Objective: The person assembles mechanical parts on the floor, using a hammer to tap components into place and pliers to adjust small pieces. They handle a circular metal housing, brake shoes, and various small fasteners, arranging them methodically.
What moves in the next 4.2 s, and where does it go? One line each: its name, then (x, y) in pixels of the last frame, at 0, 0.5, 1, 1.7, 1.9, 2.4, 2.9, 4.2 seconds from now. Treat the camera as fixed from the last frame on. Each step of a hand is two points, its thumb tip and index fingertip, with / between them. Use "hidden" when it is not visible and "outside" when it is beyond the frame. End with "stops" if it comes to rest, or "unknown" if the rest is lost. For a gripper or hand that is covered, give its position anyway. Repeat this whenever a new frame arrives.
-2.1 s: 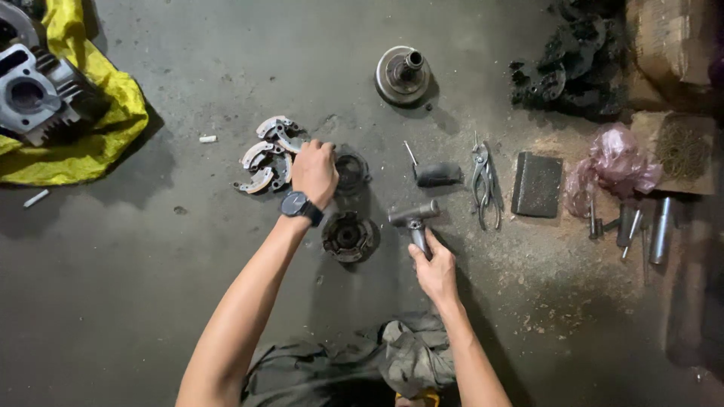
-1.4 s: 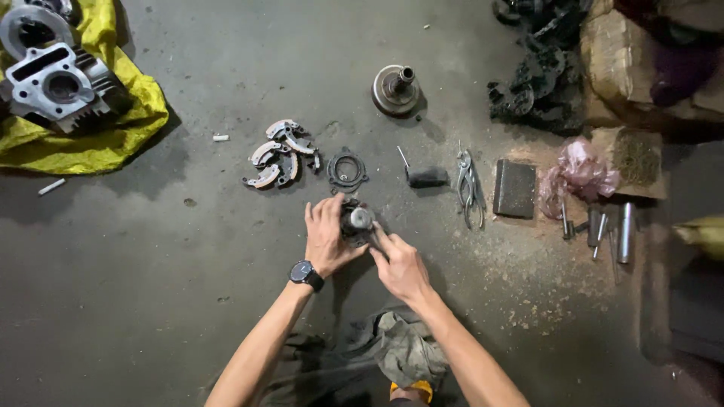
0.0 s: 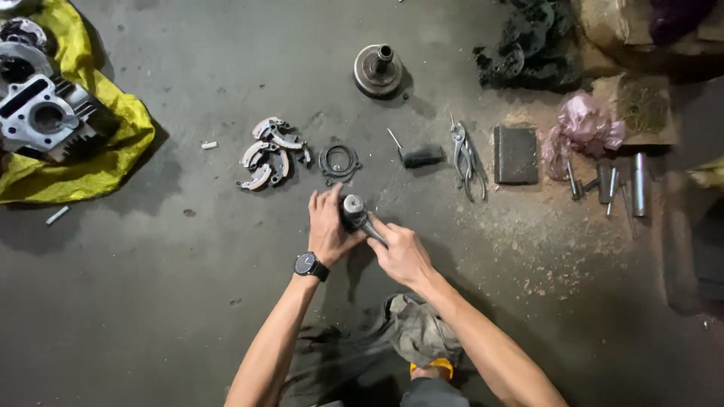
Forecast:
metal hammer: (366, 225) (398, 224) (445, 208) stops
round dark clutch hub plate: (352, 216) (347, 210) (339, 207) (335, 212) (340, 210) (348, 211) (353, 210) (356, 206)
left hand: (364, 233)/(336, 181) (360, 239)/(331, 187) (335, 235)/(318, 184) (330, 222)/(320, 221) (328, 221)/(320, 218) (336, 219)/(327, 219) (334, 222)/(334, 226) (373, 227)/(340, 181)
right hand: (372, 240)/(371, 210) (394, 235)/(401, 212) (438, 219)/(449, 196) (342, 207)/(342, 187) (352, 217)/(355, 197) (361, 208)/(369, 193) (364, 240)/(367, 217) (368, 203)/(373, 196)

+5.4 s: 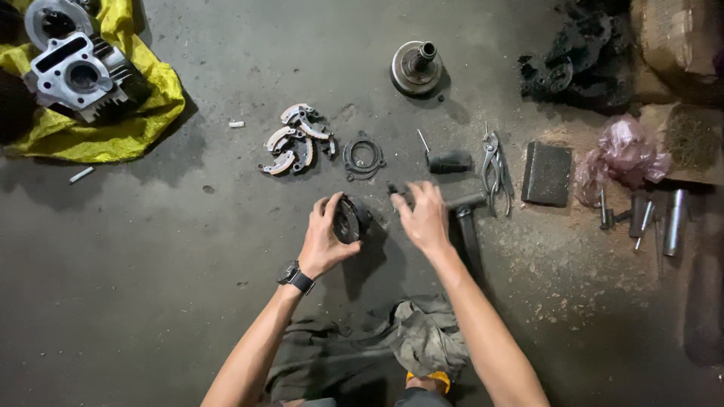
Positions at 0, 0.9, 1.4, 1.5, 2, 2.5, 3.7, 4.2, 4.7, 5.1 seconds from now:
round dark clutch hub plate: (347, 220) (345, 220) (308, 212) stops
worn curved clutch shoe: hidden hidden hidden hidden hidden hidden hidden (353, 207) (342, 213) (341, 216)
small dark spring: hidden hidden hidden hidden hidden hidden hidden hidden (424, 184) (397, 172)
left hand: (358, 245)/(339, 194) (346, 259)/(361, 201) (294, 220)/(302, 206) (290, 223)/(296, 209) (363, 212)/(368, 216) (351, 205)/(364, 208) (372, 219)/(377, 211) (353, 214)/(355, 218) (345, 217)/(348, 205) (334, 223)/(337, 213)
right hand: (391, 201)/(404, 189) (400, 214)/(396, 206) (385, 215)/(381, 211) (386, 215)/(383, 211) (370, 237)/(375, 221) (397, 216)/(406, 185) (384, 208)/(386, 193) (391, 216)/(388, 207) (420, 185)/(421, 178) (515, 166)/(518, 163)

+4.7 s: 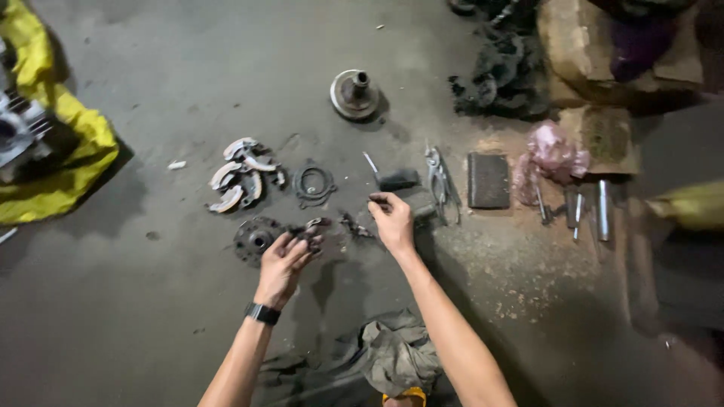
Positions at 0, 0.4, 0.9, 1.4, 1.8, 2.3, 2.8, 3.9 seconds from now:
worn curved clutch shoe: (300, 240) (300, 243) (306, 249) (304, 244) (304, 241) (304, 237) (303, 241) (298, 222)
thin metal pick rod: hidden hidden hidden hidden (445, 151) (445, 151) (441, 155) (320, 223)
metal pliers: (437, 175) (437, 175) (437, 175) (442, 162) (426, 167) (415, 160) stops
small dark spring: (378, 201) (350, 191) stops
left hand: (302, 244)/(305, 231) (293, 251)/(295, 240) (303, 258)/(305, 244) (300, 254)/(302, 240) (300, 251)/(303, 235) (302, 248)/(304, 232) (301, 251)/(303, 235) (299, 227)/(304, 213)
right hand: (373, 203)/(374, 196) (458, 175)/(461, 172) (401, 175)/(406, 165) (438, 176)/(442, 170) (430, 165)/(433, 159) (423, 174)/(428, 172) (415, 178)/(428, 172) (331, 229)/(324, 220)

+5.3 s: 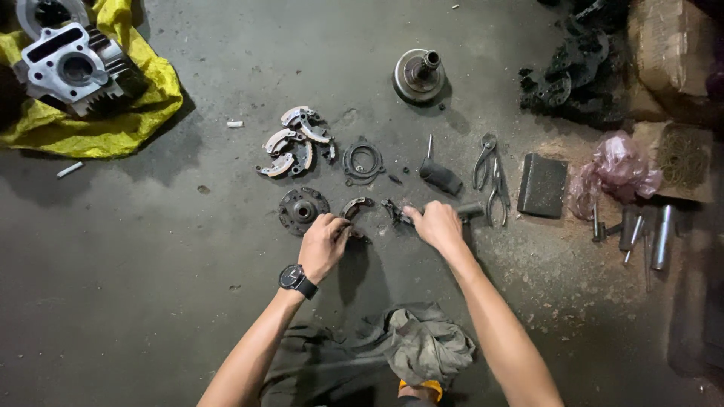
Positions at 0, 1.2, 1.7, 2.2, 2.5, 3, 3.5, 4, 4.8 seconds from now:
worn curved clutch shoe: (394, 211) (365, 205) (358, 204) (351, 204) (347, 204) (354, 208) (357, 227) (367, 247) (366, 230)
thin metal pick rod: hidden hidden (398, 228) (390, 224) (384, 222) (373, 218) (401, 236) hidden hidden
left hand: (348, 230)/(347, 222) (358, 210)/(363, 202) (351, 207)/(354, 201) (343, 206)/(350, 193) (344, 206)/(350, 198) (347, 215)/(350, 203) (357, 238)/(358, 222) (359, 256)/(363, 238) (369, 225)/(368, 215)
right hand: (409, 208)/(426, 219) (398, 193)/(398, 196) (376, 214)/(375, 217) (412, 183)/(411, 182) (406, 211)/(409, 203) (374, 222)/(377, 216) (361, 246)/(387, 237) (364, 266)/(382, 251) (363, 243)/(380, 238)

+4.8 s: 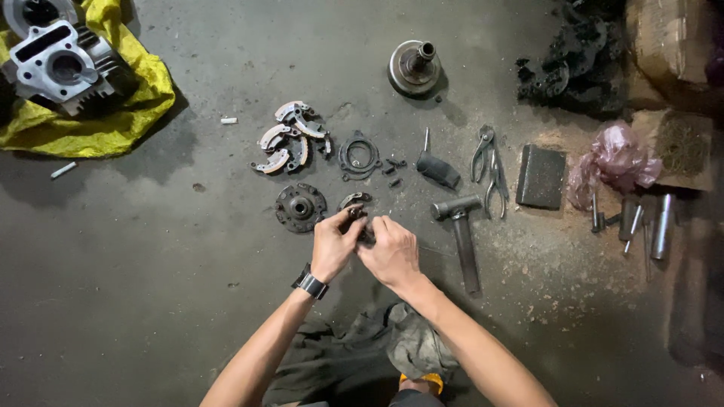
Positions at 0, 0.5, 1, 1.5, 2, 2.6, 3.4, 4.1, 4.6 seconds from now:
worn curved clutch shoe: (361, 225) (359, 238) (348, 232) (348, 224) (406, 216) (407, 213) stops
worn curved clutch shoe: (354, 199) (354, 199) (354, 199) (354, 199) (356, 202) (357, 205) (358, 213) (361, 229) (370, 236)
thin metal pick rod: hidden (399, 237) (377, 237) hidden hidden hidden (394, 230) hidden hidden
left hand: (364, 220)/(363, 209) (353, 224)/(360, 232) (337, 211)/(355, 217) (340, 216)/(352, 216) (376, 192)/(374, 176) (356, 207)/(354, 195) (362, 211)/(365, 202) (358, 215)/(364, 226) (364, 225)/(371, 232)
right hand: (358, 238)/(375, 232) (356, 248)/(374, 242) (362, 239)/(370, 234) (388, 213)/(391, 212) (399, 223)/(414, 220) (411, 210)/(408, 196) (364, 235)/(381, 224) (371, 239)/(380, 233) (367, 241)/(386, 240)

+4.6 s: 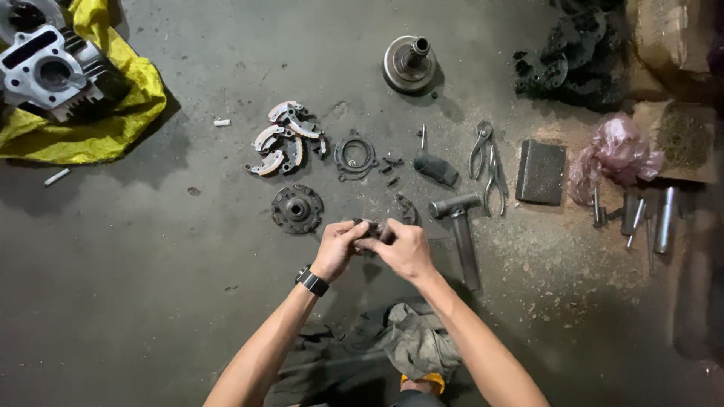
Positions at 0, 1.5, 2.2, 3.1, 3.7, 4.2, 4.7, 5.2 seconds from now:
worn curved clutch shoe: (407, 208) (379, 211) hidden hidden hidden hidden hidden hidden
black-handled tool with metal pin: (436, 168) (436, 168) (436, 168) (436, 168) (432, 168) (452, 153) (472, 168) (472, 168)
left hand: (362, 223)/(369, 230) (321, 234)/(316, 211) (341, 198)/(347, 176) (381, 196)/(384, 178) (361, 219)/(365, 202) (334, 229)/(334, 215) (330, 223)/(330, 209) (301, 207)/(300, 196)
right hand: (364, 240)/(384, 237) (372, 223)/(377, 202) (334, 240)/(331, 234) (570, 39)/(553, 41) (438, 161)/(437, 153) (439, 163)/(450, 147) (420, 136)/(428, 129) (420, 158)/(423, 145)

